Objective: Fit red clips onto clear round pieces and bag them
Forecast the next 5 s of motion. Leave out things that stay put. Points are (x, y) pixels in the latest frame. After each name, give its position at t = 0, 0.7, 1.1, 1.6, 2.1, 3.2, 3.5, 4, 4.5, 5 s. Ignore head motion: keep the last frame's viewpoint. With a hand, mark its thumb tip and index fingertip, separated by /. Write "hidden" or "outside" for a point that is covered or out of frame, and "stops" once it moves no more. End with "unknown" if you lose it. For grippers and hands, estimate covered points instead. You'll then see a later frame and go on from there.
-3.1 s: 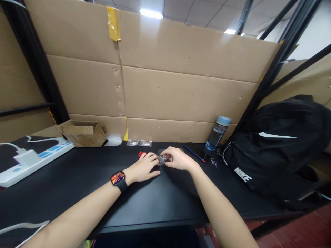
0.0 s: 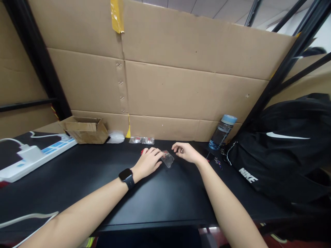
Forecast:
small clear plastic bag: (168, 159) (163, 152) (163, 156) (163, 154) (166, 158) (159, 143) stops
pair of clear round pieces with red clips: (167, 157) (163, 155) (163, 156) (163, 154) (166, 157) (158, 143) stops
left hand: (161, 161)/(163, 158) (157, 157)/(156, 153) (158, 158)/(162, 157) (158, 156)/(160, 155) (161, 161)/(164, 158) (143, 149)/(145, 147) (148, 157)/(149, 154) (151, 156)/(151, 157) (151, 153)/(151, 154) (149, 148)/(149, 149)
right hand: (175, 154)/(172, 150) (170, 156)/(171, 148) (168, 155)/(165, 155) (166, 156)/(166, 158) (169, 159)/(167, 150) (162, 150)/(159, 143) (177, 155)/(176, 147) (182, 153)/(180, 147) stops

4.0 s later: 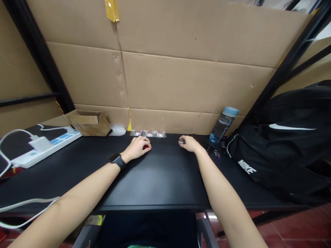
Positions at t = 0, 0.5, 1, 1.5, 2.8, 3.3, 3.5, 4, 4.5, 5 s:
clear round piece: (182, 141) (182, 142) (182, 142) (174, 139) (157, 140) (155, 138) (155, 140) (158, 143) (156, 146) (164, 156)
small red clip: hidden hidden (148, 140) (151, 139) (155, 140) (154, 139) (155, 140) (159, 143) (159, 144) (166, 153)
left hand: (151, 148)/(151, 149) (151, 145)/(151, 146) (148, 141)/(149, 141) (150, 140)/(150, 141) (155, 141)/(155, 142) (153, 140)/(154, 139) (154, 140)/(155, 140) (156, 142)/(159, 137) (155, 151)/(159, 142) (147, 151)/(146, 149)
right hand: (182, 145)/(179, 140) (182, 146)/(180, 141) (181, 146)/(180, 140) (175, 144)/(172, 136) (154, 145)/(159, 142) (159, 141)/(156, 143) (157, 143)/(156, 143) (160, 145)/(159, 146) (163, 144)/(161, 146) (174, 149)/(172, 144)

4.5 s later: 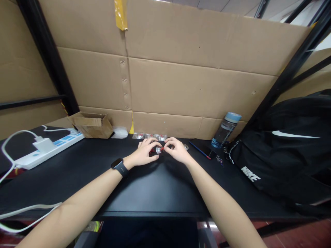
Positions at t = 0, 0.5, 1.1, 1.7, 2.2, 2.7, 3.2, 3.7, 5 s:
clear round piece: (159, 149) (166, 160) (166, 160) (166, 160) (166, 160) (166, 160) (166, 160) (166, 160) (163, 148)
small red clip: (162, 148) (168, 157) (168, 157) (168, 157) hidden hidden hidden hidden (165, 148)
clear round piece: (186, 147) (185, 146) (184, 146) (180, 141) (158, 144) (157, 142) (158, 143) (157, 146) (159, 148)
left hand: (157, 155)/(162, 146) (149, 155)/(148, 153) (149, 156)/(148, 157) (154, 146)/(153, 145) (156, 145)/(158, 144) (156, 144)/(158, 144) (157, 144)/(158, 144) (155, 141)/(157, 142) (157, 147)/(158, 149)
right hand: (165, 148)/(164, 150) (176, 153)/(174, 148) (184, 150)/(182, 146) (179, 146)/(178, 141) (157, 153)/(158, 140) (157, 152)/(160, 140) (158, 148)/(161, 145) (161, 147)/(161, 150) (164, 150)/(165, 150)

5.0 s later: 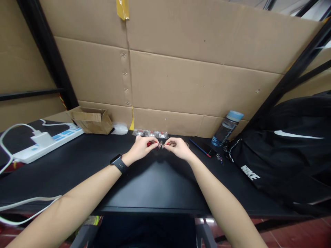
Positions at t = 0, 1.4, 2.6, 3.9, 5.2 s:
clear round piece: (163, 145) (164, 141) (165, 137) (178, 159) (170, 156)
small red clip: (165, 145) (165, 140) (167, 137) (180, 158) hidden
clear round piece: (160, 145) (163, 140) (164, 137) (177, 159) (169, 156)
small red clip: (158, 145) (162, 139) (162, 138) hidden hidden
small clear plastic bag: hidden (121, 129) (130, 126) (168, 154) (169, 155)
left hand: (158, 144)/(158, 146) (125, 134)/(122, 133) (133, 128)/(133, 128) (169, 172)/(176, 164) (167, 176)/(175, 168)
right hand: (165, 147)/(165, 147) (163, 144)/(162, 137) (166, 140)/(165, 134) (181, 167)/(177, 157) (174, 158)/(171, 151)

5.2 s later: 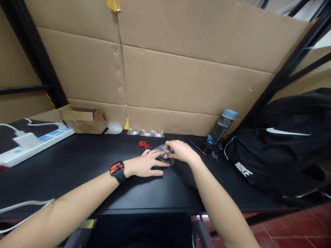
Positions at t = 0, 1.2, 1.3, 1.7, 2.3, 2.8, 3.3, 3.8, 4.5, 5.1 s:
clear round piece: (166, 155) (163, 150) (163, 150) (162, 148) (162, 150) (162, 150) (165, 150) (167, 149) (163, 141) (169, 136)
clear round piece: (165, 155) (162, 150) (162, 150) (160, 148) (161, 150) (160, 150) (163, 150) (165, 149) (162, 141) (168, 136)
small clear plastic bag: (164, 154) (162, 152) (162, 150) (161, 145) (161, 150) (161, 150) (163, 150) (164, 149) (162, 141) (169, 135)
left hand: (163, 175)/(170, 167) (158, 152)/(158, 152) (157, 149)/(156, 150) (155, 148)/(154, 141) (156, 155)/(159, 151) (155, 148)/(159, 143) (156, 153)/(159, 144) (159, 157)/(163, 153) (155, 150)/(157, 147) (150, 146)/(152, 144)
right hand: (170, 157)/(167, 150) (167, 153)/(167, 151) (167, 151)/(168, 150) (167, 149)/(168, 142) (165, 159)/(163, 150) (166, 151)/(166, 151) unknown

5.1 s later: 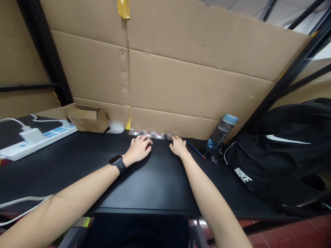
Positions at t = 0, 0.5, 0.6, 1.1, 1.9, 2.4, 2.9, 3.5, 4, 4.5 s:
clear round piece: hidden hidden hidden (180, 144) (180, 144) (180, 144) (159, 142) (155, 142) (156, 141) (156, 144)
left hand: (151, 147)/(152, 145) (145, 144)/(147, 142) (145, 145)/(147, 142) (148, 148)/(147, 149) (150, 146)/(149, 147) (152, 145)/(152, 145) (154, 144)/(154, 144) (153, 142)/(155, 142) (153, 142)/(154, 142) (154, 145)/(156, 139)
right hand: (171, 144)/(170, 138) (169, 144)/(165, 138) (169, 144)/(165, 138) (179, 148)/(176, 141) (179, 147)/(177, 140) (179, 147)/(177, 140) (158, 147)/(160, 138) (155, 150)/(158, 140) (158, 143)/(156, 144) (159, 146)/(157, 148)

